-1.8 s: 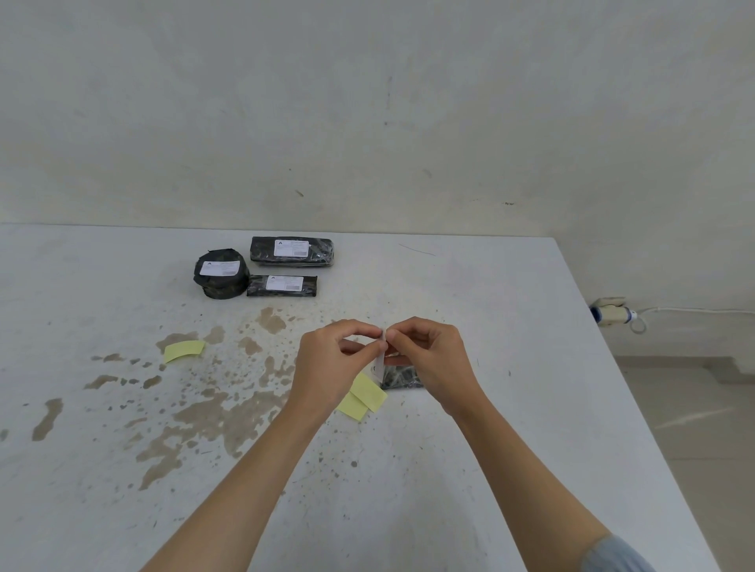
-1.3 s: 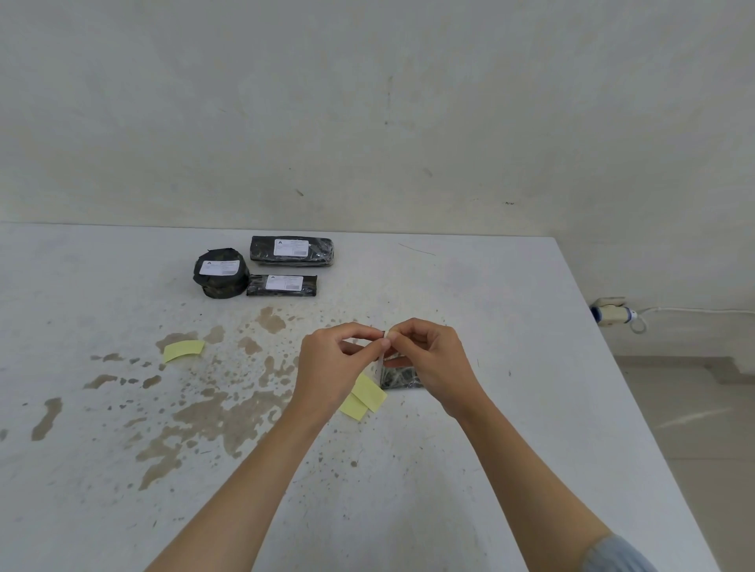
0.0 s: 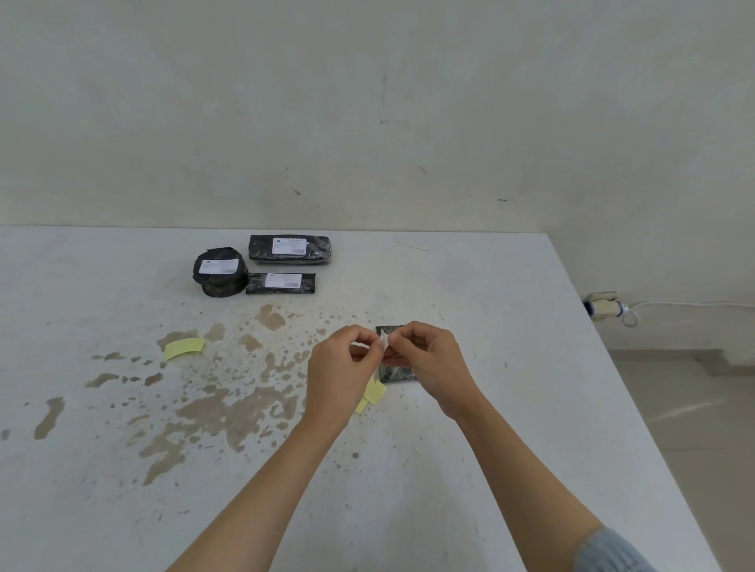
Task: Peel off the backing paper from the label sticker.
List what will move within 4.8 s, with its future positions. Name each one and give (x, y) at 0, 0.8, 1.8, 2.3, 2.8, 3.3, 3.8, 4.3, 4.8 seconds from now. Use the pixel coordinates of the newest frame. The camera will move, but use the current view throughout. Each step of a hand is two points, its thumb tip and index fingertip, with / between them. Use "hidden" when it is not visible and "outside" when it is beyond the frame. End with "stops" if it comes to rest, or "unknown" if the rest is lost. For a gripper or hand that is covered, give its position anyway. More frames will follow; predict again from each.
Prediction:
yellow backing paper: (385, 343) hidden (382, 367) (382, 364) (382, 363) (381, 365) (376, 366) (380, 365) (380, 338)
left hand: (382, 337)/(381, 345) (386, 344)/(388, 341) (380, 339)/(386, 344) (380, 339)/(386, 342) (380, 336)/(388, 337) (378, 340)/(387, 340) (374, 339)/(383, 342) (372, 337)/(380, 345) (365, 329)/(370, 335)

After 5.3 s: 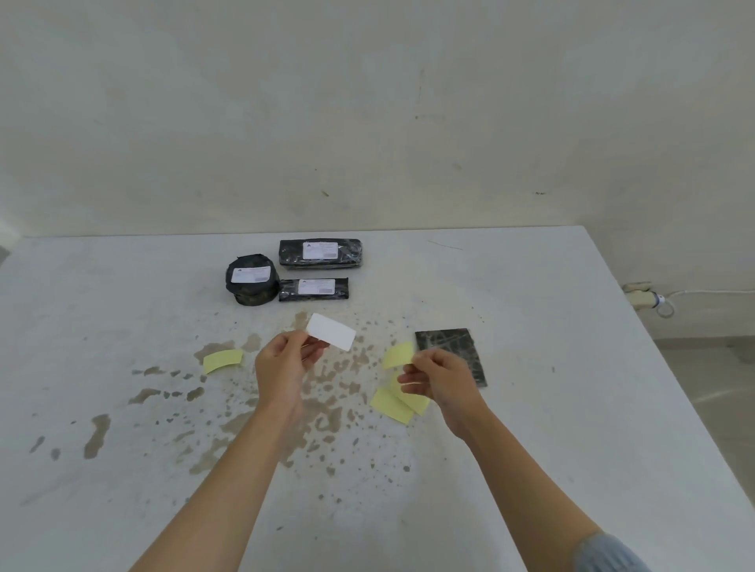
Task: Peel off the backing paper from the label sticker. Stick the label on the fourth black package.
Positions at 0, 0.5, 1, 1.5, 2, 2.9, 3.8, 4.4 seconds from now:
white label sticker: (332, 331) (288, 332) (376, 335) (455, 338) (454, 344) (449, 353) stops
yellow backing paper: (399, 355) (323, 382) stops
left hand: (302, 332)/(311, 332) (263, 328)/(270, 333) (391, 342)/(387, 350) (429, 332)/(426, 324) (439, 341)/(437, 338) (431, 344)/(430, 348) (429, 347)/(425, 350) (438, 365)/(419, 336)
right hand: (417, 359)/(410, 365) (363, 364)/(357, 371) (402, 328)/(401, 344) (471, 345)/(472, 346) (472, 344)/(472, 344) (472, 341)/(467, 344) (468, 340)/(467, 343) (455, 357)/(470, 337)

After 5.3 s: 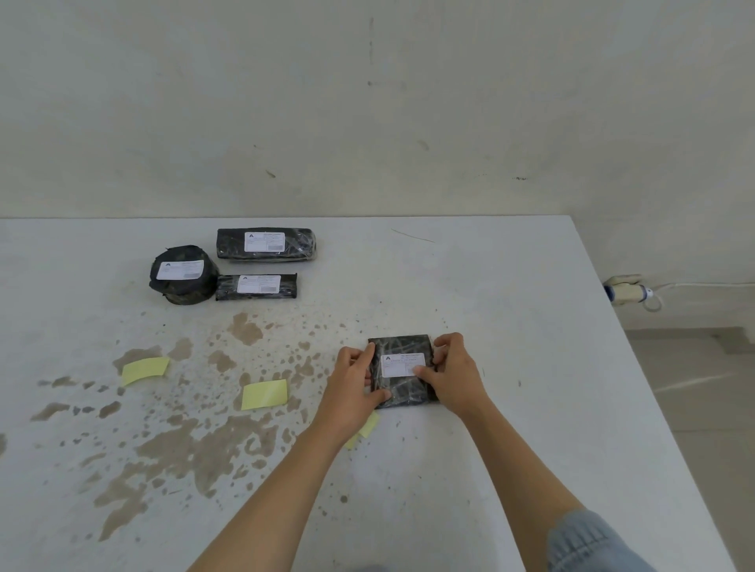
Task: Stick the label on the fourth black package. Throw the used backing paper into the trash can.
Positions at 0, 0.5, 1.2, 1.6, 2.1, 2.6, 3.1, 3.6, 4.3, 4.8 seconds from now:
white label sticker: (402, 364) (370, 326) (337, 295) stops
flat square black package: (402, 372) (370, 333) (338, 302) stops
yellow backing paper: (264, 394) (264, 394) (264, 394) (264, 394) (254, 403) (250, 405) (253, 403) (300, 415) (292, 422) (334, 411)
curled yellow backing paper: (145, 369) (145, 369) (145, 369) (143, 372) (177, 390) (194, 413) (217, 413) (280, 395) (269, 408) (318, 402)
yellow backing paper: (369, 423) (369, 423) (369, 423) (369, 423) (369, 423) (369, 423) (369, 423) (348, 403) (329, 410) (351, 417)
yellow backing paper: (353, 441) (353, 441) (353, 441) (353, 441) (353, 441) (353, 441) (353, 441) (322, 424) (324, 420) (348, 441)
left hand: (390, 386)/(369, 334) (355, 346)/(348, 319) (260, 356)/(260, 329) (149, 402)/(156, 366) (178, 398)/(182, 378) (191, 408)/(187, 397) (208, 411)/(205, 399) (279, 401)/(273, 393) (264, 413)/(259, 407) (319, 409)/(320, 401)
right hand: (417, 366)/(433, 348) (384, 359)/(392, 324) (322, 382)/(333, 353) (261, 439)/(253, 408) (266, 438)/(254, 421) (262, 408)/(255, 385) (262, 406)/(258, 397) (317, 422)/(343, 388) (339, 421)/(330, 403) (346, 423)/(346, 423)

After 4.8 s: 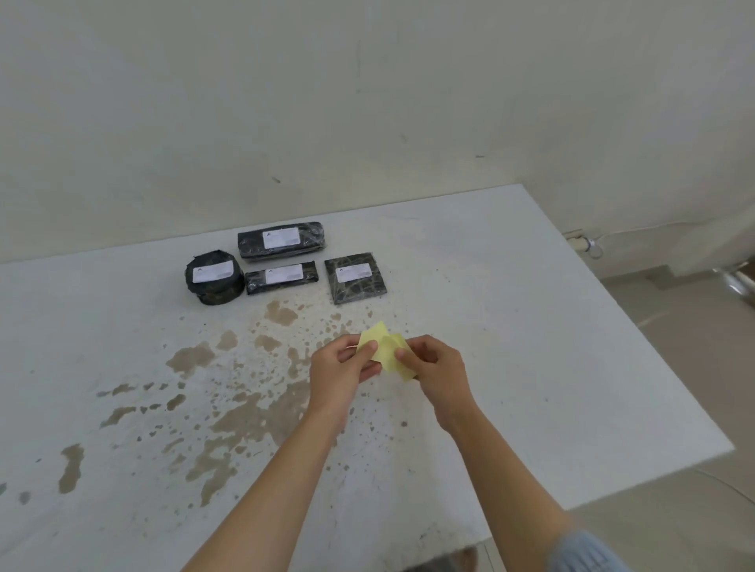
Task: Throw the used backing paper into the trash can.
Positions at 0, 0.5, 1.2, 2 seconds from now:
yellow backing paper: (383, 350) (489, 315) (624, 290) (531, 312)
curled yellow backing paper: (374, 339) (544, 303) (736, 272) (590, 304)
yellow backing paper: (399, 351) (555, 308) (728, 277) (589, 304)
yellow backing paper: (403, 367) (560, 329) (734, 293) (594, 312)
left hand: (377, 342)/(375, 337) (528, 308)/(527, 307) (694, 278)/(703, 278) (573, 306)/(572, 304)
right hand: (400, 350)/(399, 351) (548, 315)/(545, 314) (712, 279)/(715, 277) (588, 304)/(581, 302)

